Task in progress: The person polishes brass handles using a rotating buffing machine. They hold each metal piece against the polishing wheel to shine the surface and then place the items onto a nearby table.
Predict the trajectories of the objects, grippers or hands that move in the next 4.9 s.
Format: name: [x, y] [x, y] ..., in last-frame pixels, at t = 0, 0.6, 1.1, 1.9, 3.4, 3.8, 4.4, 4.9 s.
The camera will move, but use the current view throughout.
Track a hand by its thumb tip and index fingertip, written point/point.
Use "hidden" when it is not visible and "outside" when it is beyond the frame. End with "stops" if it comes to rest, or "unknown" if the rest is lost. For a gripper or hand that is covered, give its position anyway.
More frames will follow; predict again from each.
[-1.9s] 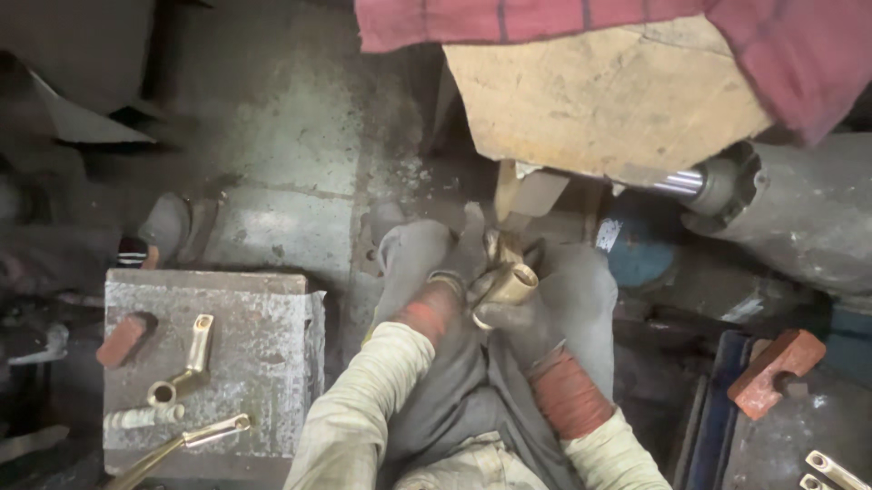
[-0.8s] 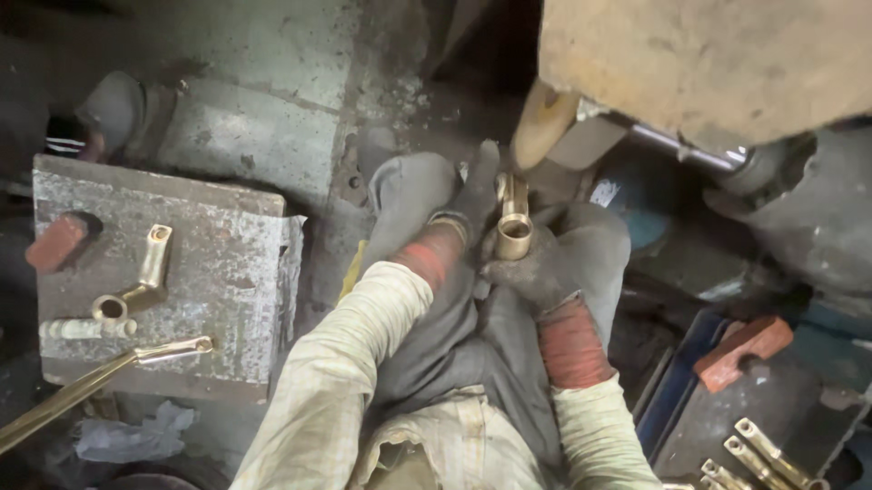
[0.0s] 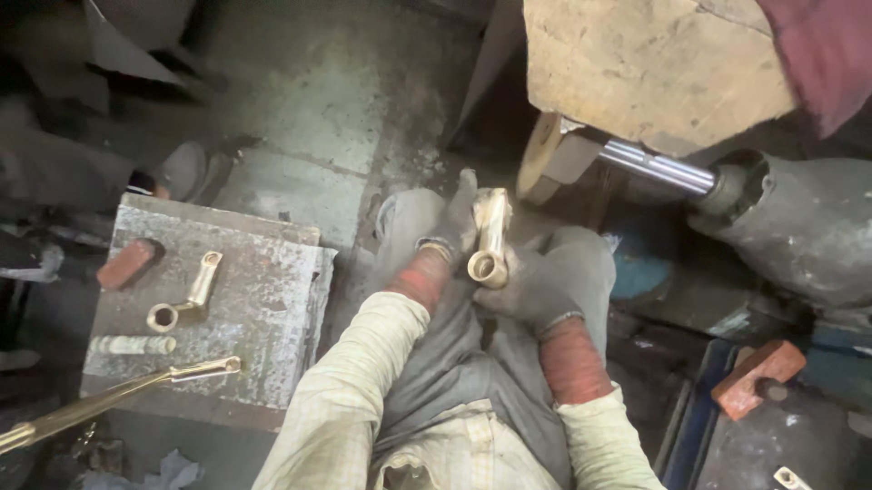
angled brass handle: [490, 242] [494, 255] [502, 237] [512, 250] [546, 316] [538, 305] [506, 237] [504, 219]
dirty crumpled rag: [484, 211] [487, 211] hidden hidden [511, 248] [502, 244] [510, 223] [478, 221]
left hand: [465, 168]/[502, 198] [477, 167]/[499, 208] [482, 182]/[496, 195] [481, 189]/[497, 216] [498, 200]/[523, 249] [496, 196]/[520, 244] [454, 252]/[465, 285] [453, 255]/[463, 282]
right hand: [479, 294]/[484, 257] [495, 299]/[509, 261] [526, 222]/[524, 213] [547, 248]/[535, 251] [575, 382]/[517, 346] [544, 351]/[496, 328] [492, 223]/[468, 209] [457, 213]/[459, 190]

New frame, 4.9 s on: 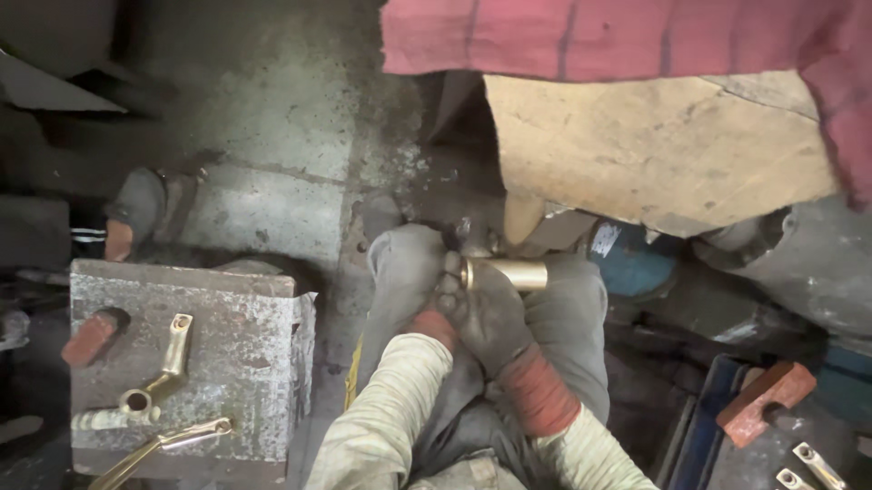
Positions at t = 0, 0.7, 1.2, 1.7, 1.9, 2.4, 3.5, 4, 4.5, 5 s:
angled brass handle: [504, 272] [481, 349] [478, 401] [488, 394] [516, 439] [573, 400] [294, 422] [243, 399] [218, 377] [218, 377]
dirty crumpled rag: [476, 279] [401, 310] [376, 401] [388, 384] [392, 402] hidden hidden hidden hidden [511, 386]
left hand: [451, 298]/[464, 323] [354, 306]/[406, 281] [318, 410]/[378, 366] [366, 370]/[394, 362] [392, 390]/[400, 377] [455, 489]/[465, 457] [282, 452]/[260, 454] [236, 426]/[220, 429] [272, 419]/[249, 410] [497, 383]/[495, 362]
right hand: [452, 300]/[452, 271] [518, 486]/[457, 464] outside outside outside [476, 432]/[450, 404] [565, 331]/[555, 308] [555, 363]/[547, 329] [531, 393]/[524, 363] [528, 393]/[524, 360]

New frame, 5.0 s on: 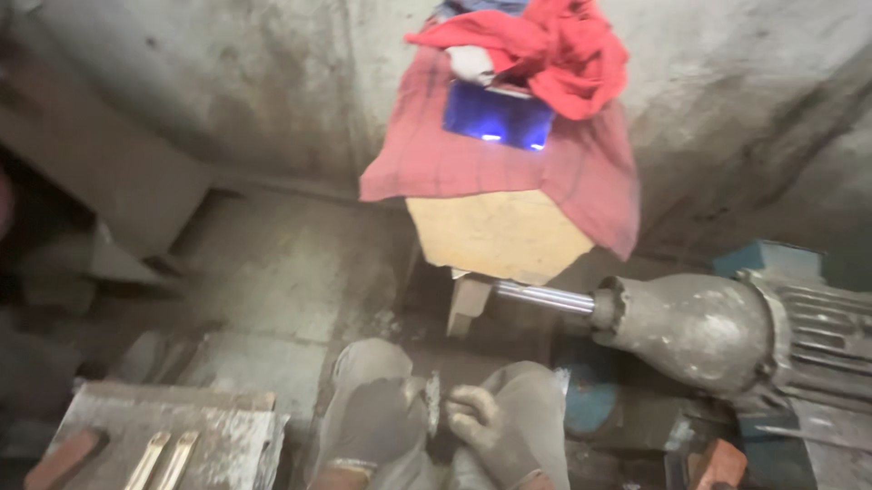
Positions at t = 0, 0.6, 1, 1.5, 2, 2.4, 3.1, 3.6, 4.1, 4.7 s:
dirty crumpled rag: [433, 404] hidden hidden hidden [439, 372] [439, 357] [431, 342] [438, 349] [465, 359] [486, 386]
left hand: [420, 399]/[420, 387] [421, 382]/[416, 376] [428, 379]/[420, 366] [438, 372]/[436, 357] [449, 346]/[454, 344] [447, 331]/[451, 336] [443, 325]/[445, 332] [447, 325]/[451, 331] [471, 339]/[478, 344] [501, 370]/[508, 370]
right hand: [454, 421]/[452, 397] [546, 379]/[548, 356] [703, 446]/[729, 433] [694, 436]/[708, 426] [469, 357]/[473, 338] [461, 332]/[473, 318] [446, 320]/[464, 302] [468, 324]/[495, 300] [587, 359]/[623, 350] [711, 469]/[732, 469]

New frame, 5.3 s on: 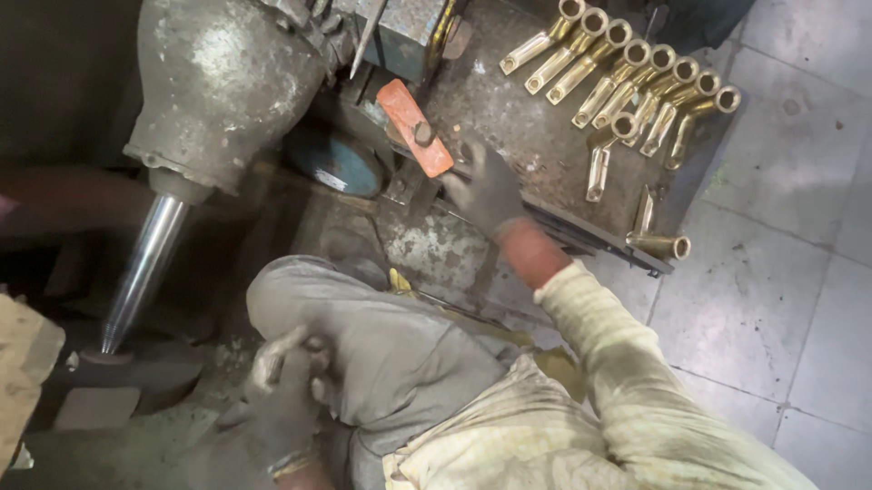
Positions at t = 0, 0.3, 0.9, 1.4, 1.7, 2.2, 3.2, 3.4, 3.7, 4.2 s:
left hand: [302, 349]/[308, 333] [399, 269]/[403, 254] [434, 256]/[439, 256] [440, 254]/[445, 256] [440, 254]/[444, 258] stops
right hand: [446, 177]/[467, 134] [483, 195]/[489, 165] [489, 189]/[496, 175] [491, 192]/[497, 178] [493, 191]/[501, 182] stops

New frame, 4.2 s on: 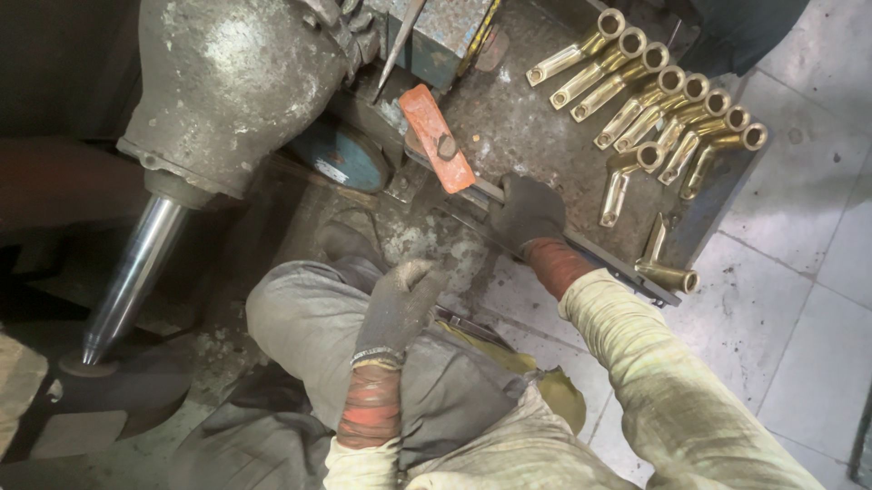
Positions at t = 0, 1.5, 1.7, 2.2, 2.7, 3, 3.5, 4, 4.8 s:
angled brass handle: [617, 84] [617, 84] [617, 84] [617, 84] [617, 84] [617, 84] [609, 87] [606, 77] [383, 353]
left hand: [440, 274]/[444, 281] [440, 273]/[445, 278] [440, 271]/[444, 277] [441, 270]/[445, 277] [454, 277]/[436, 262] [452, 278]/[437, 263] [446, 279]/[442, 274] [442, 270]/[441, 263] [373, 285]/[396, 263]
right hand: [492, 202]/[501, 193] [492, 199]/[501, 189] [492, 197]/[501, 188] [490, 195]/[499, 186] [490, 201]/[496, 176] [568, 117]/[583, 86] [627, 57]/[656, 12] [637, 53]/[657, 6] [445, 276]/[486, 226]

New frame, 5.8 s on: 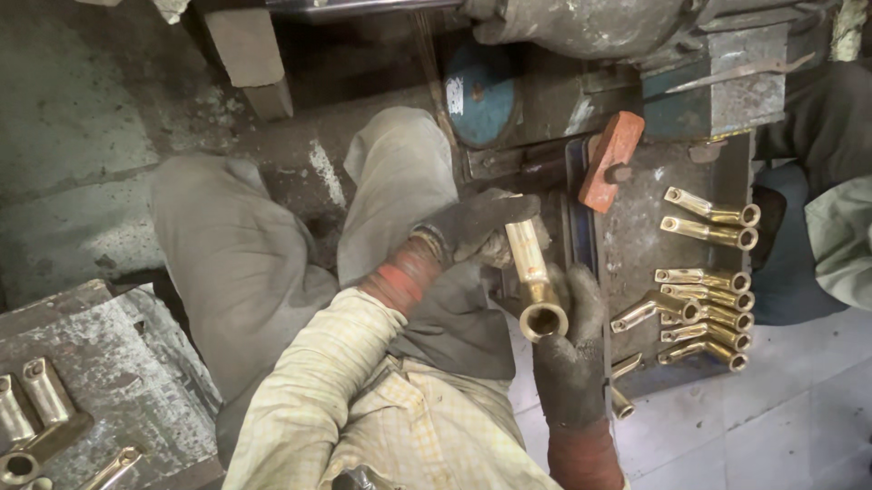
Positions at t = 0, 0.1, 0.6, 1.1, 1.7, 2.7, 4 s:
angled brass handle: [534, 276] [535, 277] [533, 277] [531, 274] [551, 269] [372, 316] [353, 316]
left hand: [533, 202]/[540, 236] [535, 203]/[541, 236] [536, 204]/[537, 248] [537, 197]/[538, 241] [524, 186]/[539, 221] [252, 295]/[219, 277] [368, 210]/[378, 198]
right hand: [548, 325]/[570, 273] [552, 325]/[569, 272] [564, 338]/[561, 272] [554, 339]/[559, 266] [596, 320]/[582, 250] [475, 325]/[437, 242] [401, 358]/[403, 280]

